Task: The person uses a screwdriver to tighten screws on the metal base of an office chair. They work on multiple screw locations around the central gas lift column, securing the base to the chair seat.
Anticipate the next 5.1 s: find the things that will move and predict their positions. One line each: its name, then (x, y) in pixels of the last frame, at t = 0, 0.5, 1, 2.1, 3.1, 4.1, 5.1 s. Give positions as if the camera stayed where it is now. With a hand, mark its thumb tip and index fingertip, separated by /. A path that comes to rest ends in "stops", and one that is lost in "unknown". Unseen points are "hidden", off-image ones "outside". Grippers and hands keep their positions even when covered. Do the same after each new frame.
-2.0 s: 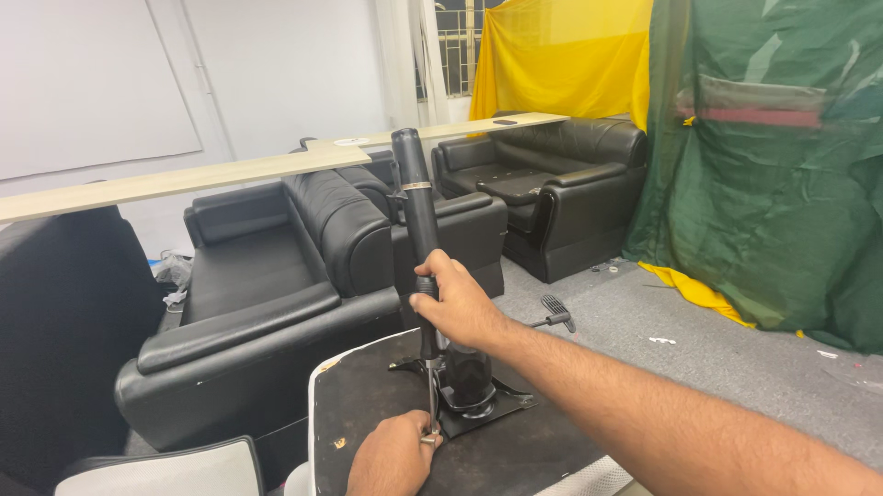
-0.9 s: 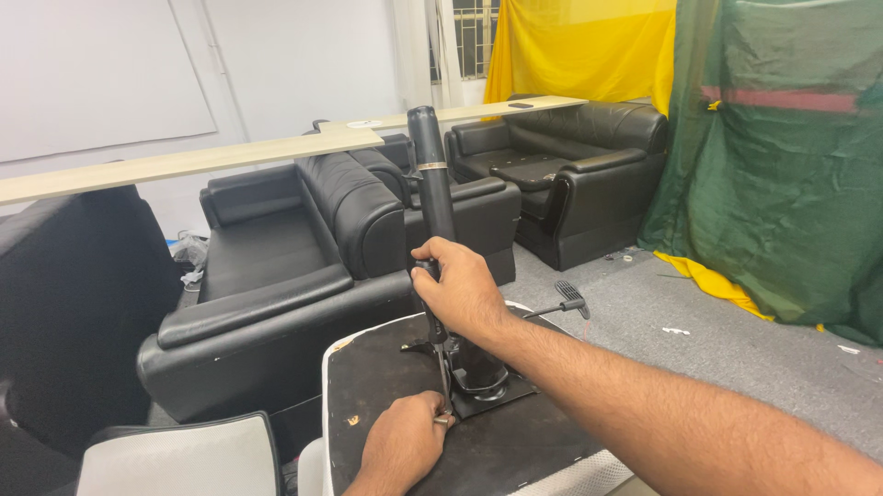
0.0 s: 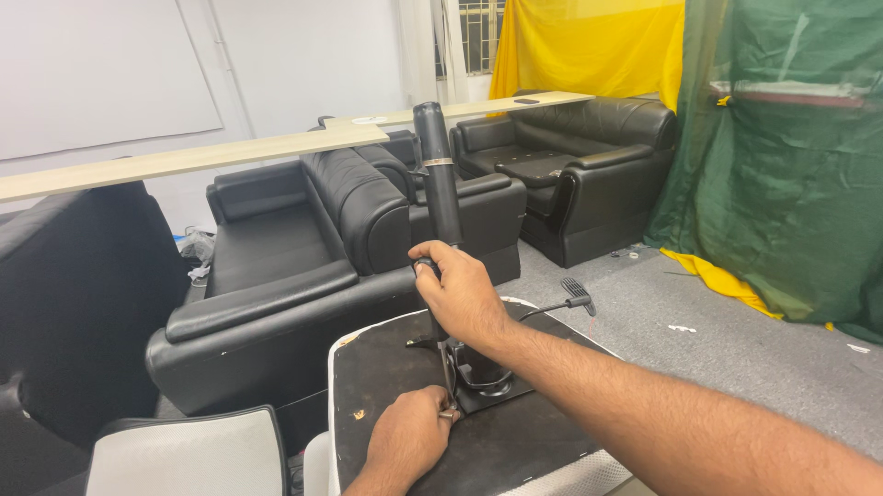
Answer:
right hand: (417, 265)/(411, 249) (402, 283)/(419, 254) (401, 281)/(415, 253) (421, 270)/(417, 252) (411, 273)/(427, 257) (402, 262)/(417, 262) (408, 281)/(418, 249)

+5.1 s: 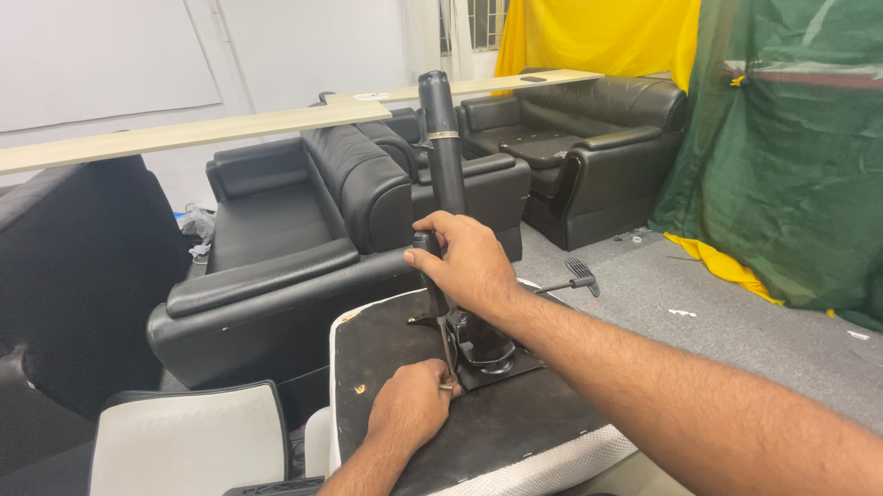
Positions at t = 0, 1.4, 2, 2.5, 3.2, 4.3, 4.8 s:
black-handled screwdriver: (440, 311) (534, 367) stops
left hand: (457, 383)/(446, 389) (465, 384)/(450, 386) (461, 387)/(450, 386) (466, 393)/(444, 389) (436, 392)/(442, 386) (444, 399)/(447, 391) (466, 384)/(443, 386)
right hand: (409, 259)/(420, 226) (558, 305)/(547, 294) (550, 308)/(539, 299) (549, 307)/(539, 300) (545, 309)/(534, 303) stops

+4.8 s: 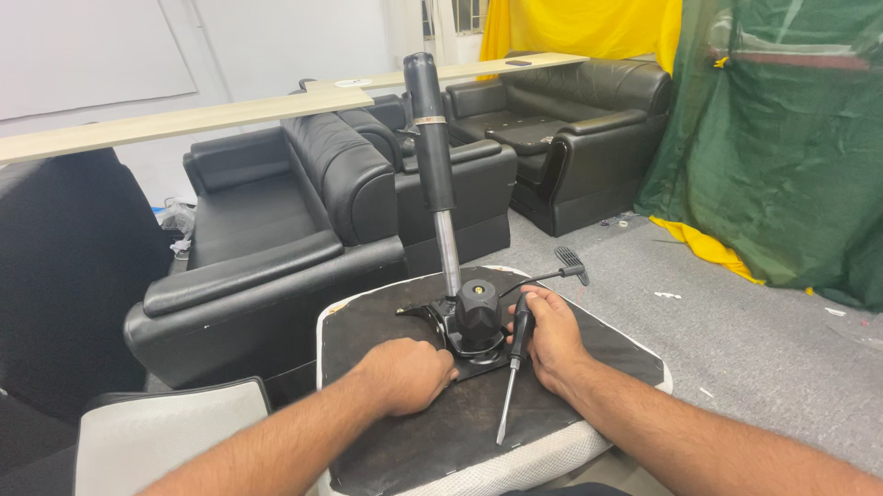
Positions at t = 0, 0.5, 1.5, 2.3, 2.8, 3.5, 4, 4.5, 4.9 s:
left hand: (454, 374)/(432, 377) (444, 385)/(432, 375) (432, 379)/(435, 371) (457, 381)/(435, 377) (446, 380)/(436, 376) (435, 378)/(443, 375) (451, 371)/(434, 374) stops

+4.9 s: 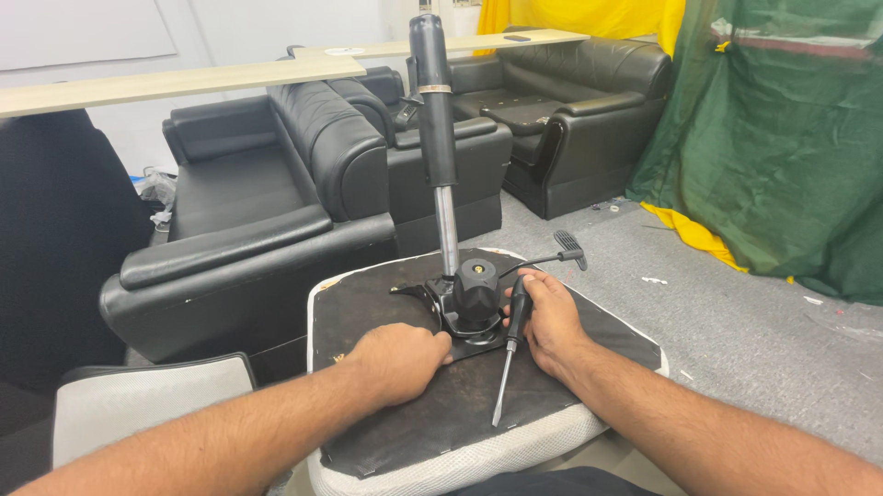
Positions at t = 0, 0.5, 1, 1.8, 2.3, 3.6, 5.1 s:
left hand: (446, 360)/(428, 358) (444, 362)/(426, 356) (428, 361)/(433, 352) (425, 366)/(431, 355) (420, 360)/(437, 358) (451, 356)/(423, 358) (444, 349)/(423, 352)

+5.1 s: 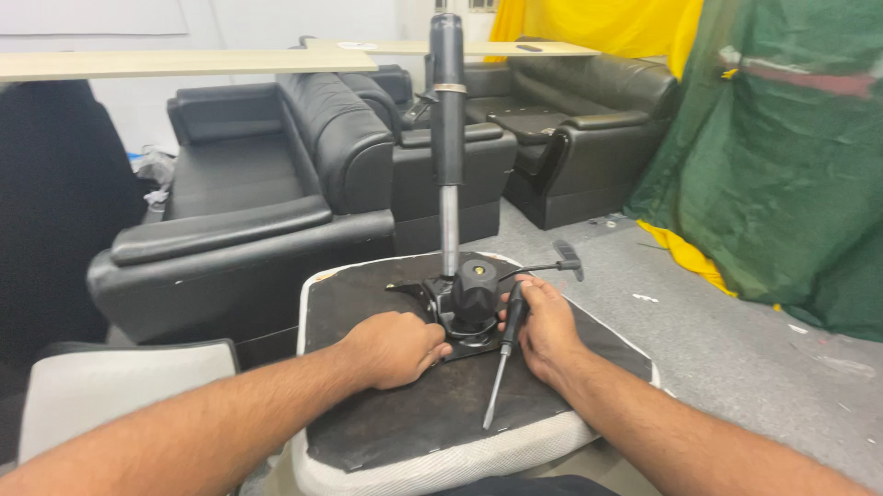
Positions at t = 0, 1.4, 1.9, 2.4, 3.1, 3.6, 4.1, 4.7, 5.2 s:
black-handled screwdriver: (506, 344) (514, 343) (516, 338) (523, 330) (521, 333) (522, 338) (524, 339) stops
left hand: (446, 350)/(426, 353) (443, 357)/(427, 356) (452, 352)/(432, 355) (444, 354)/(435, 349) (450, 352)/(439, 348) (450, 341)/(427, 348) (448, 334)/(432, 339) (447, 336)/(435, 335) (449, 340)/(435, 343)

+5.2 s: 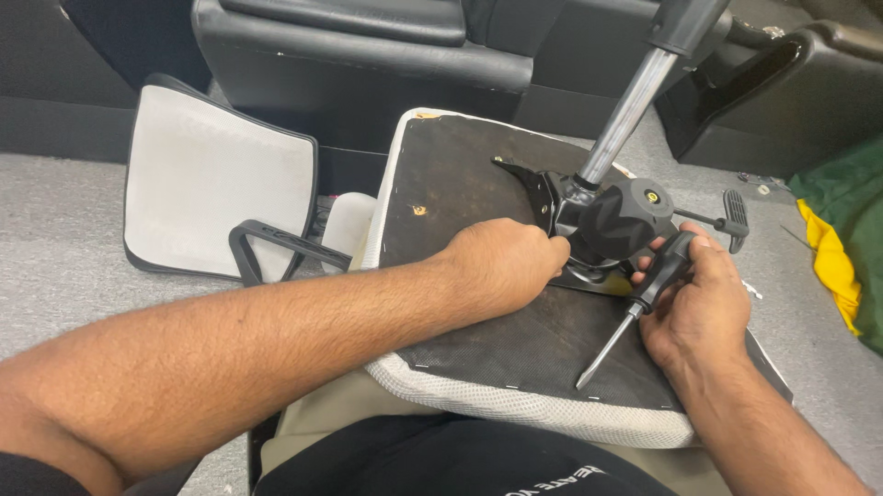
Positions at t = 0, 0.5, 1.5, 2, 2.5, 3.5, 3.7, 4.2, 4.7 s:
black-handled screwdriver: (637, 307) (720, 235) (641, 130) (646, 130) (642, 128) (642, 126) (640, 128) (641, 127) (635, 133)
right hand: (702, 242)/(684, 220) (829, 197)/(825, 179) (678, 71)/(720, 61) (671, 78)/(712, 69) (671, 64)/(685, 54) (675, 64)/(694, 50) (676, 65)/(692, 52) (677, 64)/(692, 52) (657, 60)/(688, 64)

